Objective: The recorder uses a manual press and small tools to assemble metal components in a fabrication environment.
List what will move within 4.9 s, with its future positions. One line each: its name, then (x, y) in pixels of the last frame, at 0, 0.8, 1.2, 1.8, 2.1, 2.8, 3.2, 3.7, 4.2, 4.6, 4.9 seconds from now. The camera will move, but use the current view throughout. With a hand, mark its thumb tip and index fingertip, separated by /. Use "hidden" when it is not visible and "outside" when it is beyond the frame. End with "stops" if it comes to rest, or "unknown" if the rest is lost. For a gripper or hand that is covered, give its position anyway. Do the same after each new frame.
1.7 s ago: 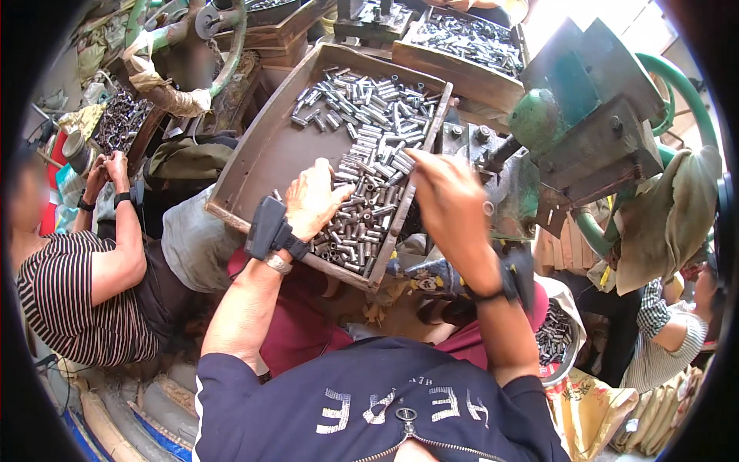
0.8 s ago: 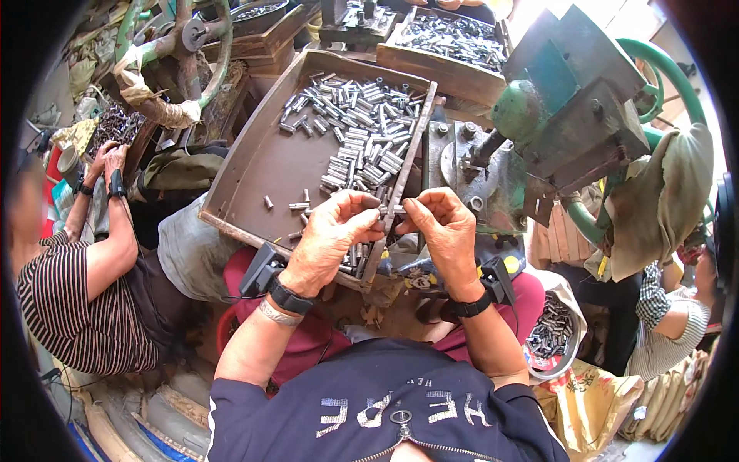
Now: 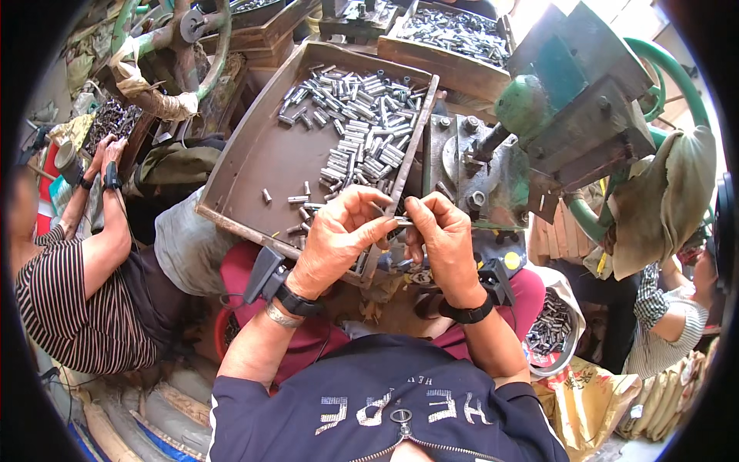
small steel sleeve: (402, 221) (367, 190) (373, 187) (411, 207) (410, 209) (443, 181) (455, 152) (463, 150) (462, 153) (464, 153) hidden
left hand: (388, 219)/(390, 212) (318, 164)/(325, 156) (353, 184)/(351, 170) (381, 207)/(386, 203) (393, 211)/(396, 203) (438, 183)/(437, 177) (454, 148)/(452, 152) (449, 144)/(444, 136) (458, 148)/(456, 141) (458, 149)/(455, 143) (351, 186)/(348, 175)
right hand: (413, 202)/(412, 219) (371, 198)/(374, 191) (379, 198)/(378, 186) (420, 212)/(423, 197) (429, 213)/(428, 205) (514, 233)/(532, 208) (688, 162)/(690, 156) (667, 204)/(683, 204) (676, 200)/(687, 197) (656, 216)/(670, 218) (503, 213)/(514, 192)

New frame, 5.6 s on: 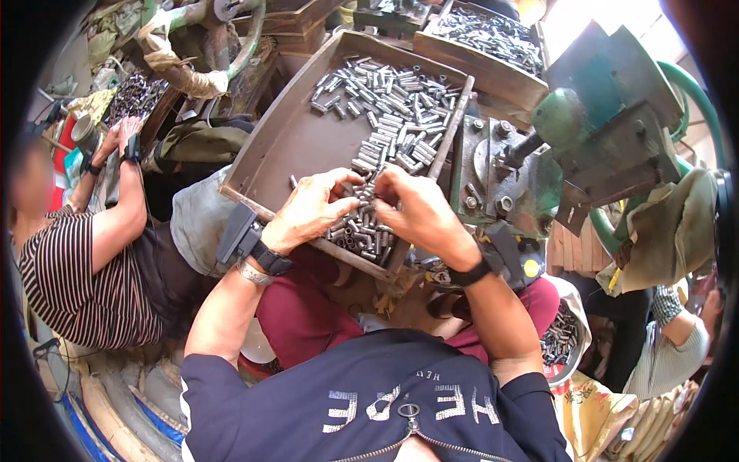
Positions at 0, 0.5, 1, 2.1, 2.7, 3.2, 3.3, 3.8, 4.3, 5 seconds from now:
small steel sleeve: hidden (440, 216) (443, 224) hidden (380, 188) (417, 207) (422, 206) (448, 203) (489, 156) (488, 157)
thin metal pin: hidden hidden hidden (294, 183) (325, 185) (404, 202) (410, 204) hidden hidden hidden
left hand: (358, 204)/(359, 187) (412, 206)/(418, 202) (431, 221)/(435, 216) (287, 179)/(286, 165) (318, 190)/(320, 177) (400, 210)/(402, 195) (404, 211)/(407, 197) (444, 211)/(444, 199) (480, 153)/(475, 157) (486, 153)/(483, 155)
right hand: (380, 204)/(382, 194) (454, 223)/(451, 209) (456, 229)/(451, 213) (330, 189)/(327, 182) (390, 194)/(385, 183) (435, 210)/(429, 197) (438, 212)/(431, 200) (459, 211)/(458, 198) (702, 205)/(714, 209) (680, 225)/(693, 225)

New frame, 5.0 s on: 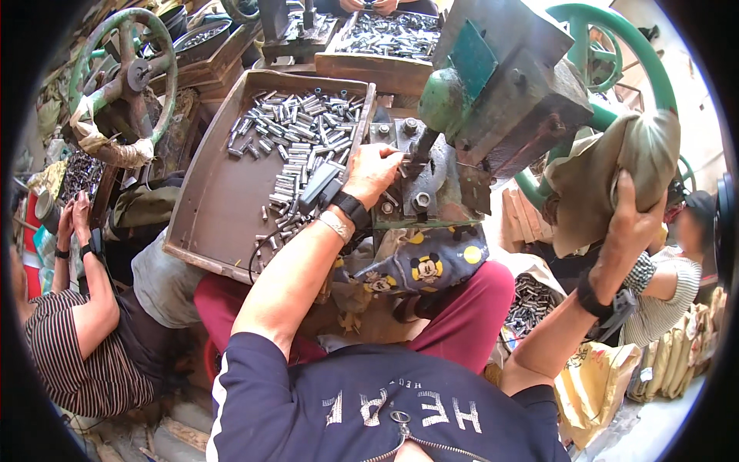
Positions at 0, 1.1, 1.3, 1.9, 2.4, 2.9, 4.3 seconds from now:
green press handwheel with cloth wrap: (598, 120) (584, 149) stops
bunch of steel sleeves: hidden (339, 239) (222, 323) (180, 301) hidden hidden hidden
left hand: (401, 156)/(400, 157) (379, 208)/(379, 195) (395, 194)/(390, 188) (393, 215)/(391, 212) (385, 201)/(382, 192) (393, 231)/(390, 228) (389, 233)/(392, 226)
right hand: (626, 169)/(644, 163) (319, 242)/(307, 232) (221, 310)/(214, 307) (177, 295)/(176, 284) (225, 226)/(225, 215) (326, 186)/(320, 180) (429, 228)/(431, 211)

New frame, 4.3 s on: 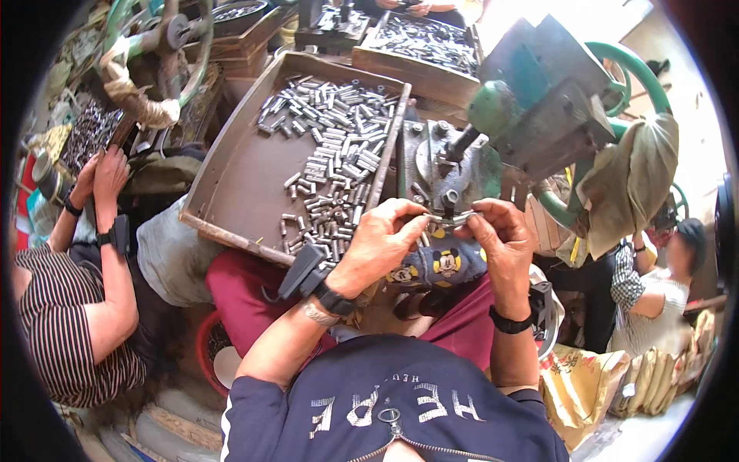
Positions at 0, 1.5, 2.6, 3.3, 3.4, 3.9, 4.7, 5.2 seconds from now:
small steel sleeve: (462, 217) (429, 155) (436, 156) hidden hidden hidden hidden hidden
left hand: (425, 222)/(425, 216) (425, 152)/(420, 158) (432, 152)/(430, 149) (302, 183)/(294, 178) (297, 191)/(288, 185) (291, 196)/(287, 185) (360, 205)/(365, 197) (366, 215)/(369, 205)
right hand: (467, 218)/(469, 205) (649, 145)/(647, 148) (626, 187)/(636, 184) (422, 189)/(419, 166) (363, 182)/(354, 171) (323, 183)/(319, 177) (390, 215)/(391, 198) (393, 220)/(390, 207)

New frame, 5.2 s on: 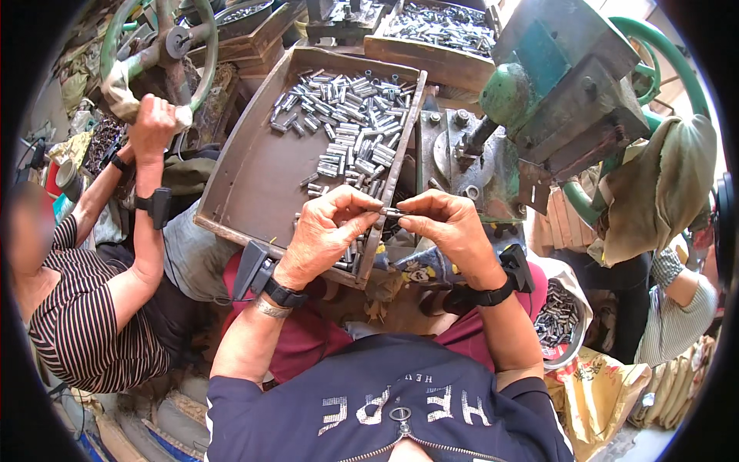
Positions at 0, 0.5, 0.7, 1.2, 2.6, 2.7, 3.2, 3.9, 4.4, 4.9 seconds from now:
small steel sleeve: (393, 213) (393, 218) (396, 217) (379, 198) (381, 197) (382, 200) (386, 209) (451, 149) stops
left hand: (375, 216)/(378, 205) (378, 223)/(381, 213) (380, 225)/(385, 209) (365, 201)/(371, 185) (345, 205)/(344, 193) (355, 211)/(356, 203) (377, 217)/(379, 217) (444, 146)/(439, 154) (448, 144)/(442, 141) (448, 144)/(448, 140)
right hand: (404, 220)/(402, 207) (406, 228)/(403, 215) (407, 230)/(404, 216) (387, 206)/(383, 191) (391, 195)/(389, 187) (394, 198)/(394, 190) (396, 213)/(397, 205) (684, 159)/(688, 160) (663, 195)/(676, 191) (674, 182)/(684, 180)

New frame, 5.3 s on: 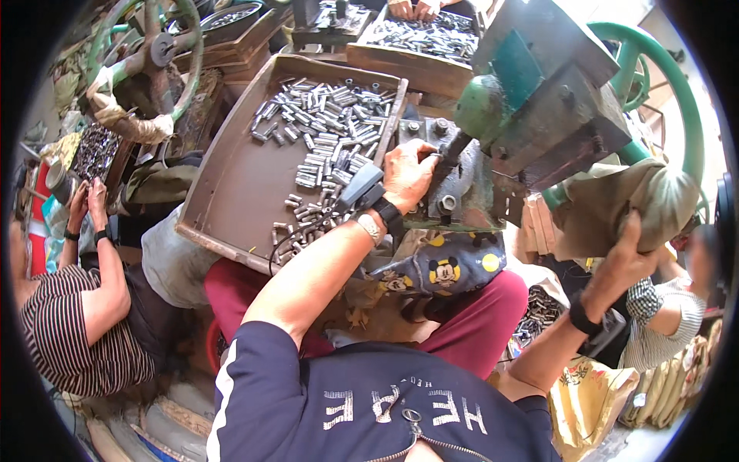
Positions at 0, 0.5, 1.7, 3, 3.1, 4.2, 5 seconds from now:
small steel sleeve: hidden hidden (372, 215) (368, 233) (364, 231) (341, 193) (387, 222)
left hand: (438, 157)/(435, 150) (295, 197)/(291, 188) (349, 220)/(353, 215) (360, 239)/(366, 224) (352, 233)/(358, 217) (301, 200)/(300, 191) (349, 220)/(358, 211)
right hand: (638, 211)/(651, 208) (378, 180)/(363, 159) (385, 217)/(384, 207) (377, 233)/(376, 228) (374, 226)/(372, 220) (347, 210)/(338, 187) (392, 232)/(398, 213)

